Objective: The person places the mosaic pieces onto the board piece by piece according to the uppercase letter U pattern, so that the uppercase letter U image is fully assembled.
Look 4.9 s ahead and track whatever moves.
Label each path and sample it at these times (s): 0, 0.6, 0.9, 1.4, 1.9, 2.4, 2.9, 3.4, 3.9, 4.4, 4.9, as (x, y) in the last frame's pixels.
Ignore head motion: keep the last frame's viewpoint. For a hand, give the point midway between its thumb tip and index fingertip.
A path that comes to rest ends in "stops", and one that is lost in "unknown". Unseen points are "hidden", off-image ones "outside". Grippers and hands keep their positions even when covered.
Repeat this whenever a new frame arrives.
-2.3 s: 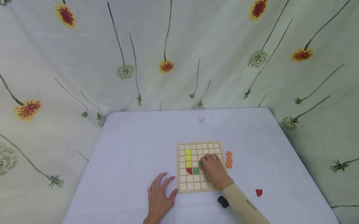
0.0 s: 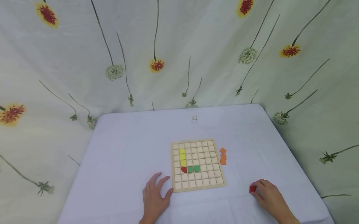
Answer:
red quarter-circle tile: (253, 189) (248, 186) (239, 179) (209, 167) (200, 165) (200, 167) (200, 167) (203, 168) stops
right hand: (244, 191) (238, 188) (229, 181) (201, 168) (191, 167) (191, 169) (191, 170) (194, 169) (198, 168) (216, 165) (217, 164)

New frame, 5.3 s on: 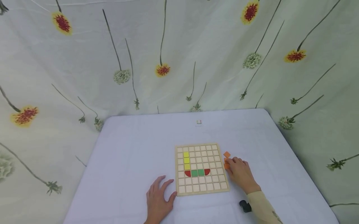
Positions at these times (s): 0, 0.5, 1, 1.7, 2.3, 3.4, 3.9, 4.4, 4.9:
orange square tile: (227, 166) (227, 168) (227, 168) (209, 164) (205, 165) stops
right hand: (219, 165) (220, 167) (222, 168) (202, 164) (198, 165) (200, 165) (217, 159) stops

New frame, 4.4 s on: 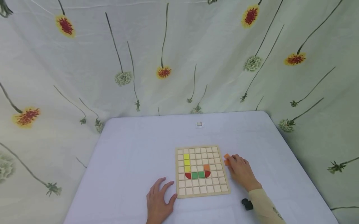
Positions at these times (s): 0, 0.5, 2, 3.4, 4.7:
orange square tile: (227, 162) (227, 161) (224, 162) (211, 163) (205, 161)
right hand: (221, 163) (220, 160) (217, 162) (203, 165) (198, 162)

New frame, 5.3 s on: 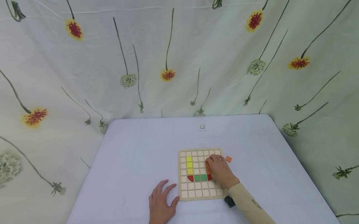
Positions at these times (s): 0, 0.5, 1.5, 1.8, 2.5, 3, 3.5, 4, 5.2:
orange square tile: (228, 159) (228, 159) hidden hidden (233, 163) (232, 164) (227, 159) (214, 150) (207, 156)
right hand: (201, 164) (205, 164) (220, 161) (222, 162) (226, 165) (227, 165) (221, 159) (208, 151) (200, 156)

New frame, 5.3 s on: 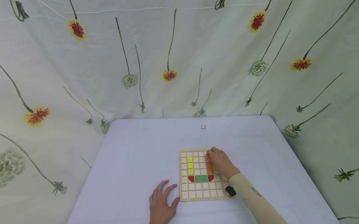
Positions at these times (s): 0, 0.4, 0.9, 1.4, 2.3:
right hand: (201, 158) (201, 160) (201, 160) (219, 164) (234, 174)

